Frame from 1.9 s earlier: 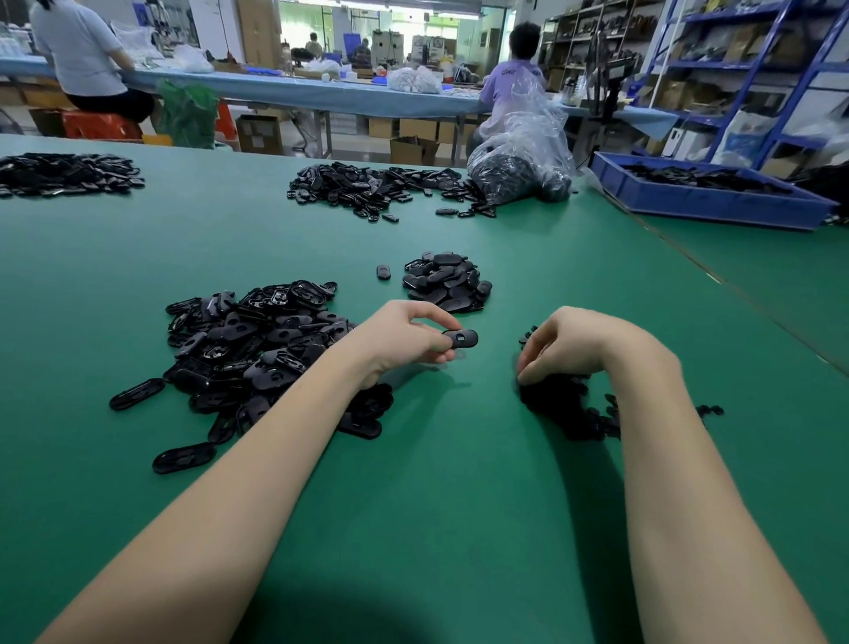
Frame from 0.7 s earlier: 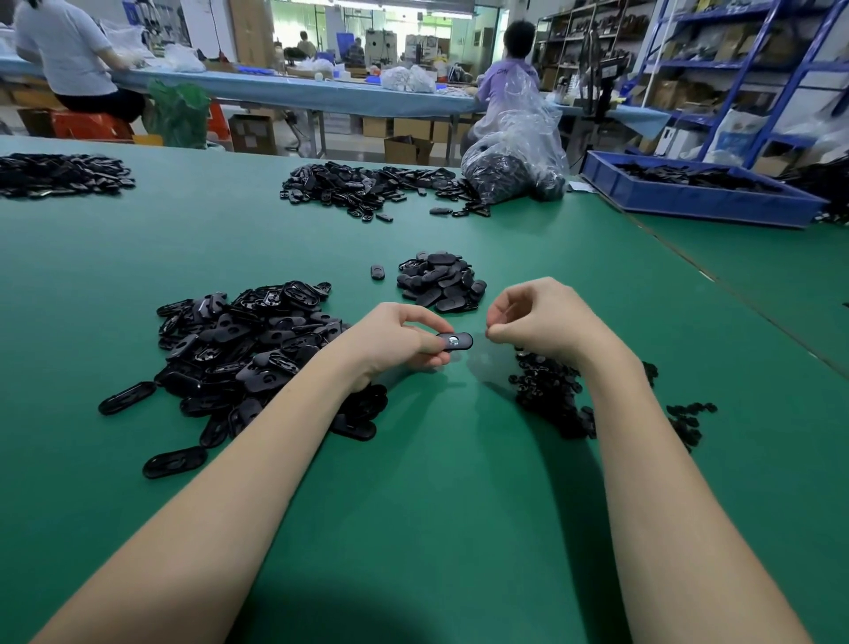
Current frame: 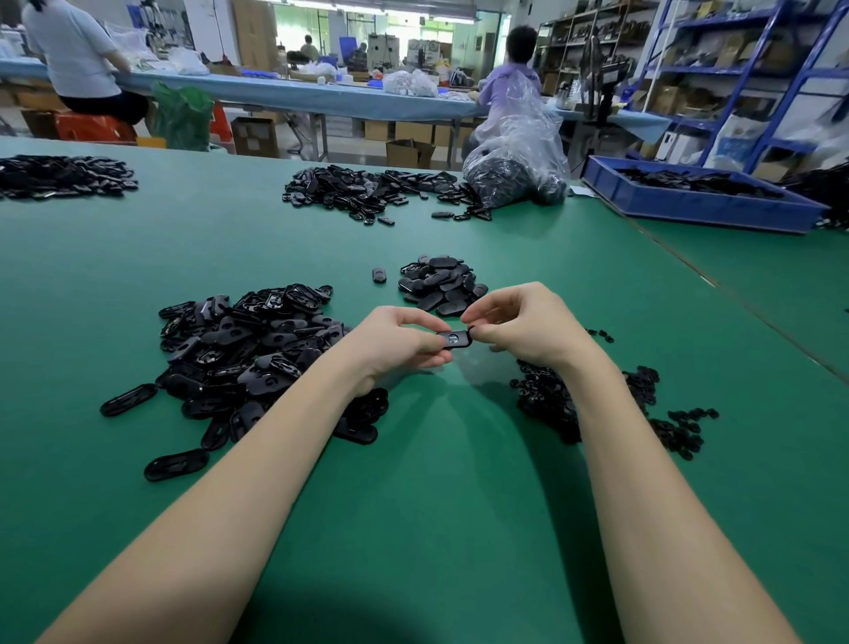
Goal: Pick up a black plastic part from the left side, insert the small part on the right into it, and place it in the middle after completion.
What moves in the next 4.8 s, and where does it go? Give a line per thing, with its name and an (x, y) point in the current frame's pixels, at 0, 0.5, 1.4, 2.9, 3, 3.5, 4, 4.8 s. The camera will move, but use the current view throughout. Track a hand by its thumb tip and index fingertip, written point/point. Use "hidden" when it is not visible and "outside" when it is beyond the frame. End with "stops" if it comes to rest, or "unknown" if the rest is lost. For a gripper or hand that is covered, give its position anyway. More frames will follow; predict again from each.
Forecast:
black oval plastic part: (454, 340) (456, 335) (456, 327) (445, 328) (442, 323) (448, 297) hidden hidden
left hand: (442, 347)/(448, 337) (446, 341)/(448, 332) (448, 339)/(449, 327) (446, 337)/(449, 330) (446, 331)/(447, 324) (456, 300)/(451, 290) (446, 298)/(449, 297) (422, 302)/(430, 316)
right hand: (478, 330)/(465, 324) (473, 327)/(465, 316) (465, 327)/(485, 313) (452, 334)/(463, 335) (450, 330)/(460, 332) (488, 314)/(487, 316) (471, 331)/(468, 332) (387, 399)/(382, 396)

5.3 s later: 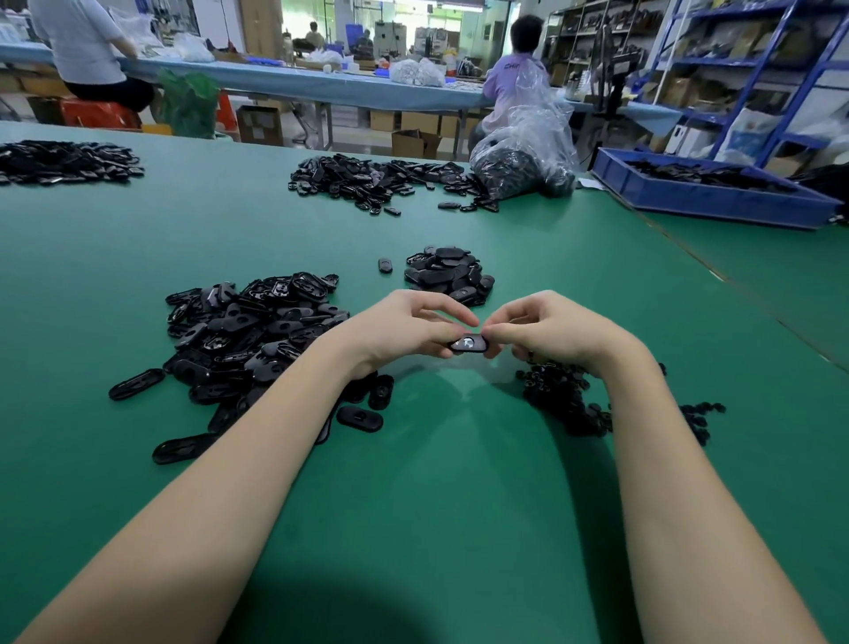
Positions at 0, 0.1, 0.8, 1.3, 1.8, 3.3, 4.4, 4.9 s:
black oval plastic part: (468, 343) (468, 341) (452, 354) (448, 349) (461, 317) (468, 316) (457, 323) (456, 322)
small black round insert: hidden hidden hidden (509, 360) (486, 331) (474, 313) hidden hidden
left hand: (461, 331)/(474, 327) (459, 333)/(473, 329) (448, 344)/(460, 329) (457, 349)/(462, 345) (446, 314)/(459, 312) (452, 316)/(467, 306) (457, 332)/(458, 322) (450, 328)/(455, 318)
right hand: (486, 332)/(483, 345) (499, 339)/(503, 349) (510, 377)/(510, 363) (510, 353)/(511, 360) (488, 337)/(486, 333) (470, 311)/(479, 313) (464, 330)/(475, 336) (478, 311)/(480, 310)

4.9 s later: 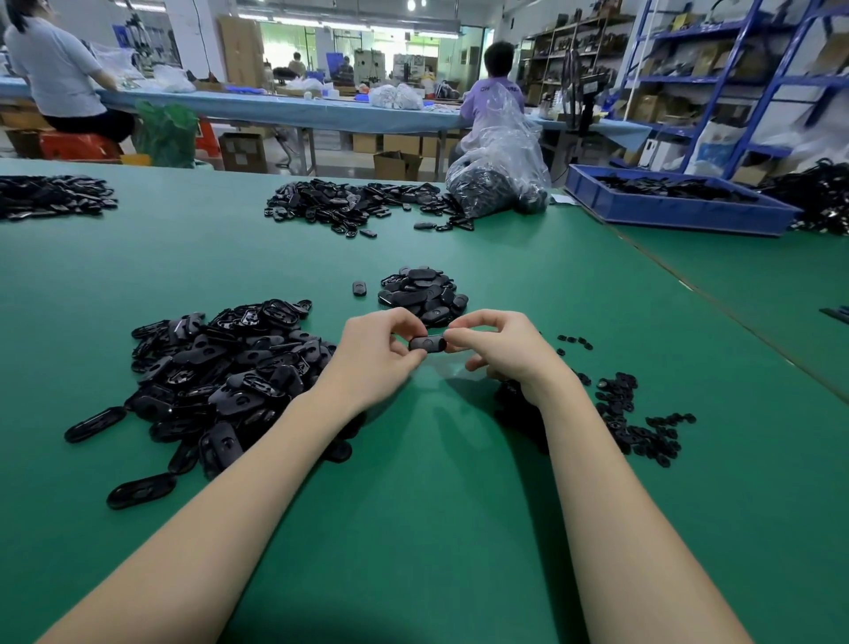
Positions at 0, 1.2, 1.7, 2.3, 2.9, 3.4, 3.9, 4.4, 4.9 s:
black oval plastic part: (350, 419) (350, 419) (356, 417) (433, 350) (430, 354) (434, 349) (436, 348) (434, 349) (427, 343)
left hand: (421, 351)/(425, 341) (418, 313)/(428, 328) (401, 318)/(418, 336) (433, 350)/(438, 347) (417, 354)/(433, 348) (419, 366)/(435, 343) (423, 366)/(440, 339) (424, 364)/(437, 342) (428, 361)/(435, 345)
right hand: (447, 332)/(450, 332) (419, 382)/(415, 382) (355, 420)/(362, 399) (452, 363)/(458, 356) (485, 413)/(496, 399) (454, 348)/(452, 338) (451, 348)/(450, 344) (442, 354)/(447, 346) (427, 352)/(444, 350)

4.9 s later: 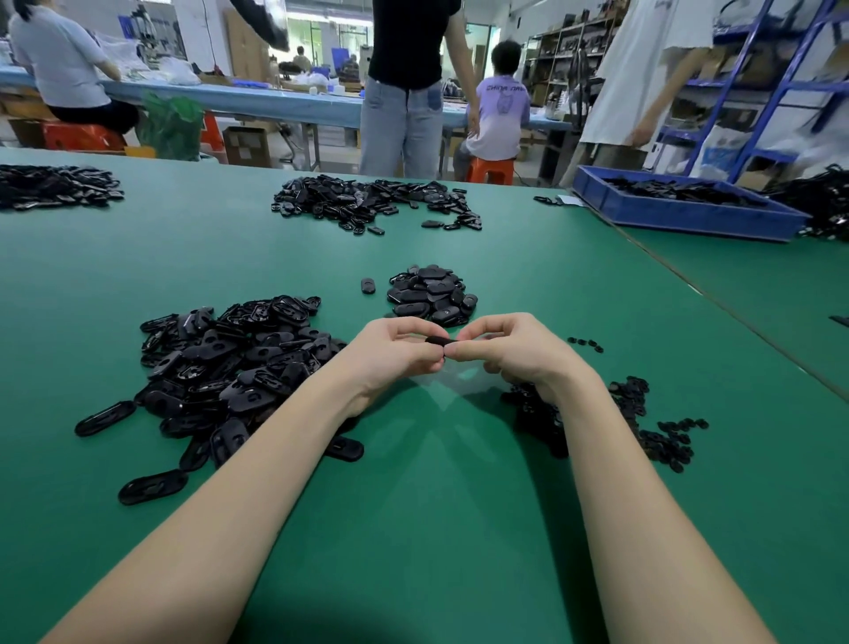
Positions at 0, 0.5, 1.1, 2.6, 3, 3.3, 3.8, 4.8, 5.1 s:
black oval plastic part: (344, 417) (344, 417) (344, 417) (344, 417) (344, 417) (352, 424) (401, 377) (433, 352) (434, 349)
left hand: (440, 360)/(448, 345) (440, 353)/(443, 343) (439, 355)/(443, 342) (400, 346)/(402, 353) (362, 385)/(360, 385) (363, 405)/(362, 401) (399, 346)/(408, 353) (436, 359)/(441, 335) (425, 364)/(438, 336)
right hand: (440, 352)/(457, 350) (445, 349)/(457, 350) (456, 340)/(463, 339) (416, 370)/(421, 375) (420, 368)/(423, 375) (420, 367)/(423, 374) (422, 355)/(425, 364) (501, 395)/(497, 386) (499, 392)/(497, 387)

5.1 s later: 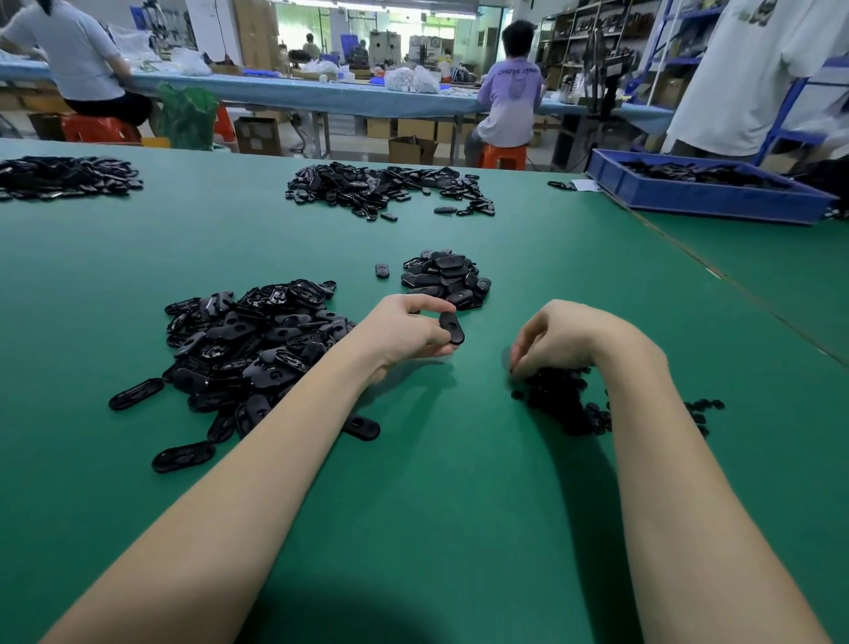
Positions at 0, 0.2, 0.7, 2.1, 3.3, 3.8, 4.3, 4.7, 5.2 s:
black oval plastic part: (451, 328) (455, 325) (454, 323) (458, 319) (453, 316) (441, 288) (447, 273) hidden hidden
black oval plastic part: (359, 428) (359, 428) (359, 428) (359, 428) (359, 428) (359, 428) (359, 428) (359, 428) (382, 407)
small black round insert: hidden (483, 327) (465, 323) hidden hidden hidden hidden hidden hidden
left hand: (440, 345)/(453, 318) (446, 342)/(454, 314) (461, 338)/(445, 315) (463, 334)/(445, 313) (454, 324)/(454, 313) (450, 285)/(448, 273) (451, 269)/(446, 269) (430, 297)/(431, 307) (430, 304)/(434, 320)
right hand: (514, 373)/(512, 367) (487, 333)/(487, 329) (473, 323)/(470, 315) (457, 317)/(466, 321) (460, 322)/(470, 323) (482, 306)/(485, 310) (483, 309)/(479, 314) (434, 357)/(443, 363) (387, 412)/(392, 397)

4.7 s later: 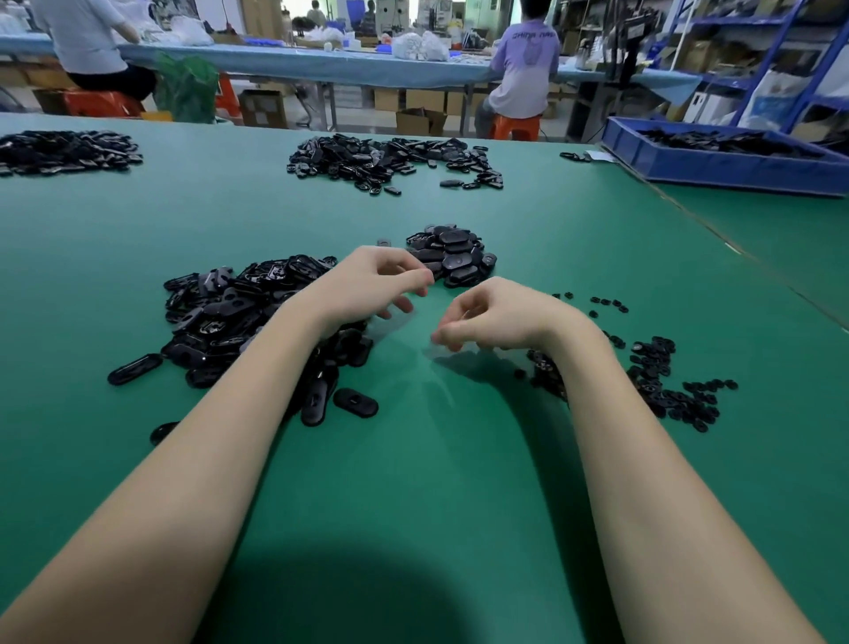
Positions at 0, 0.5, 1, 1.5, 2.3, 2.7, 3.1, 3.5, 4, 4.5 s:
black oval plastic part: (356, 402) (379, 385) (468, 317) (461, 313) (449, 311) (455, 303) (460, 300) (460, 298) (455, 302) (450, 299)
small black round insert: (520, 374) (520, 374) (520, 374) (517, 378) (505, 353) (474, 299) (470, 300) hidden hidden hidden
left hand: (429, 272)/(430, 282) (429, 279)/(433, 296) (455, 318)/(467, 307) (449, 322)/(460, 301) (444, 323)/(447, 300) (451, 311)/(456, 290) (455, 311)/(463, 288) (459, 310)/(465, 288) (456, 312)/(460, 299) (453, 312)/(453, 299)
right hand: (433, 335)/(442, 341) (383, 391)/(389, 375) (475, 312)/(468, 303) (510, 382)/(511, 368) (502, 347)/(492, 345) (477, 307)/(476, 303) (474, 305)/(474, 301) (469, 303)/(470, 299) (453, 303)/(470, 308) (462, 309)/(467, 312)

